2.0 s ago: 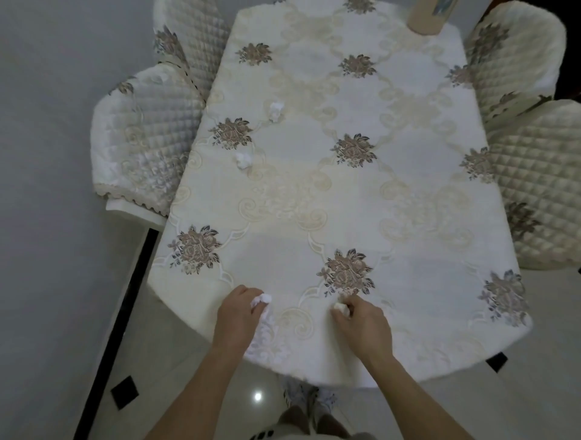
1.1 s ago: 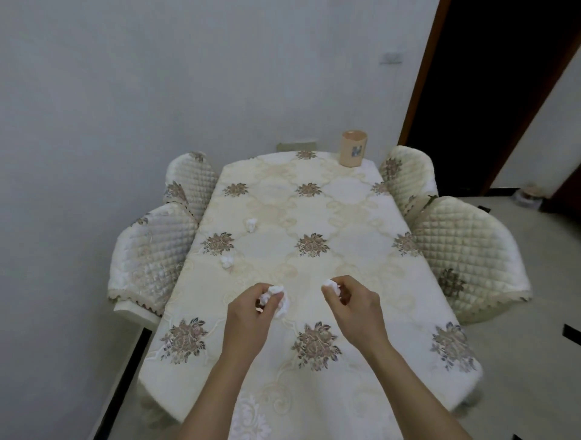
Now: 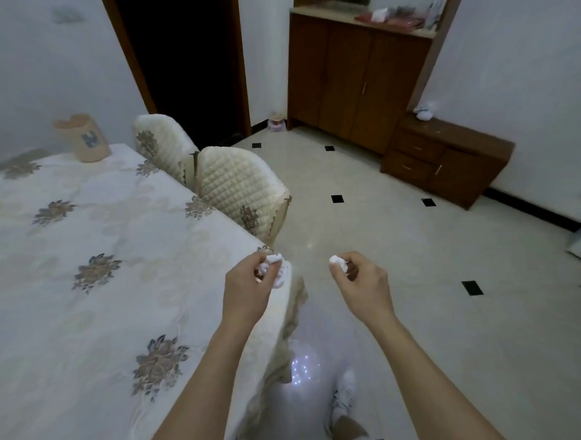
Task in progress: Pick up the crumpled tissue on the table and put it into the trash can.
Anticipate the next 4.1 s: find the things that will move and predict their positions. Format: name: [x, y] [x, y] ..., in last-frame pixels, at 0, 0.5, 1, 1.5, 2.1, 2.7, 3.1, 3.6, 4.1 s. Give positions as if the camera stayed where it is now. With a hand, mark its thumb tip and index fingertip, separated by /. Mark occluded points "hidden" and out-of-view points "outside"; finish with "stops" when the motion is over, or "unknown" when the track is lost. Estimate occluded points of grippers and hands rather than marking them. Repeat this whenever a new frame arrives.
crumpled white tissue: [273, 269] [337, 195] [334, 156] [303, 113] [267, 98] [233, 76] [206, 76] [148, 65] [106, 74]
small crumpled white tissue: [339, 263] [388, 192] [379, 155] [337, 110] [293, 94] [250, 69] [219, 68] [161, 61] [115, 67]
left hand: [276, 263]/[276, 268] [346, 182]/[340, 189] [341, 144]/[341, 149] [307, 101]/[308, 104] [269, 88]/[270, 92] [234, 68]/[234, 73] [206, 68]/[204, 73] [147, 60]/[149, 61] [103, 69]/[107, 75]
right hand: [334, 261]/[335, 270] [390, 186]/[390, 195] [380, 149]/[381, 156] [337, 102]/[339, 109] [293, 88]/[294, 93] [249, 64]/[251, 70] [217, 65]/[217, 69] [160, 60]/[160, 63] [114, 68]/[116, 70]

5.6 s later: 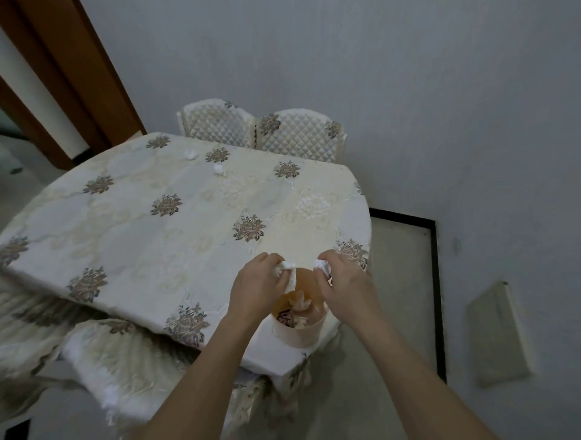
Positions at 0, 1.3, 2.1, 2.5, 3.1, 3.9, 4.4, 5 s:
crumpled white tissue: [287, 274] [298, 313] hidden hidden hidden hidden hidden hidden
small crumpled white tissue: [322, 268] [317, 319] hidden hidden hidden hidden hidden hidden
left hand: [288, 270]/[283, 268] [332, 263]/[325, 238] [411, 300]/[407, 272] [437, 257]/[433, 235] [461, 183]/[448, 170] [411, 109]/[399, 106] [388, 92]/[378, 88] [351, 75]/[340, 77]
right hand: [319, 268]/[320, 264] [374, 275]/[387, 255] [468, 342]/[487, 322] [482, 285]/[495, 267] [497, 205]/[499, 196] [437, 121]/[437, 117] [405, 103]/[403, 98] [362, 77]/[355, 75]

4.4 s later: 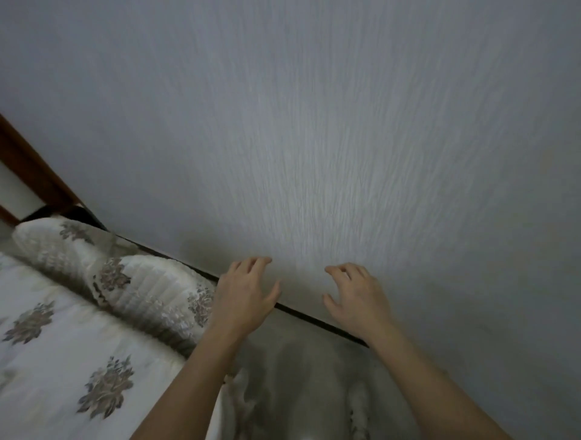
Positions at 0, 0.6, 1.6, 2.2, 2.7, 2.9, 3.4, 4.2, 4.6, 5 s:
left hand: [279, 282]/[267, 261] [233, 214]/[219, 213] [88, 203]/[74, 210] [22, 222]/[9, 229] outside outside outside outside outside outside
right hand: [325, 297]/[329, 274] [265, 209]/[259, 199] [120, 191]/[110, 185] [41, 204]/[28, 201] outside outside outside outside outside outside

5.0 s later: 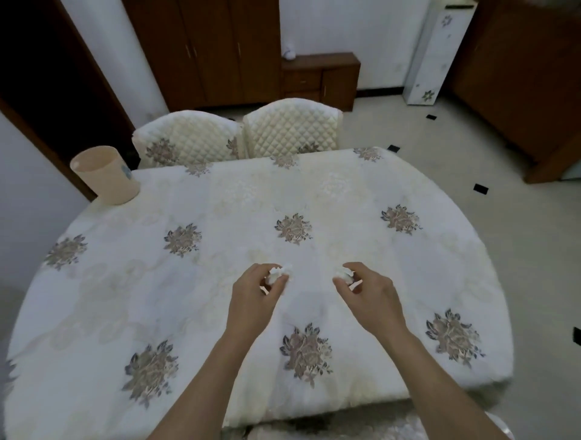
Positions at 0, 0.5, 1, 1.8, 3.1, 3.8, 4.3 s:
crumpled white tissue: [278, 276] [222, 273] outside outside outside outside outside
small crumpled white tissue: [345, 276] [294, 253] [103, 369] outside outside outside outside
left hand: [284, 279]/[284, 274] [230, 273]/[227, 270] outside outside outside outside outside
right hand: [339, 279]/[341, 273] [292, 258]/[301, 270] [97, 379]/[107, 376] outside outside outside outside

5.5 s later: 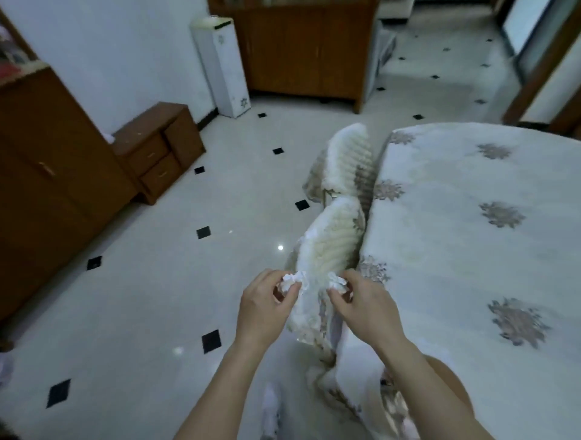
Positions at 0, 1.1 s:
crumpled white tissue: [293, 282] [447, 377]
small crumpled white tissue: [338, 283] outside
left hand: [297, 285]/[294, 286] [446, 379]/[447, 373]
right hand: [332, 289]/[339, 291] outside

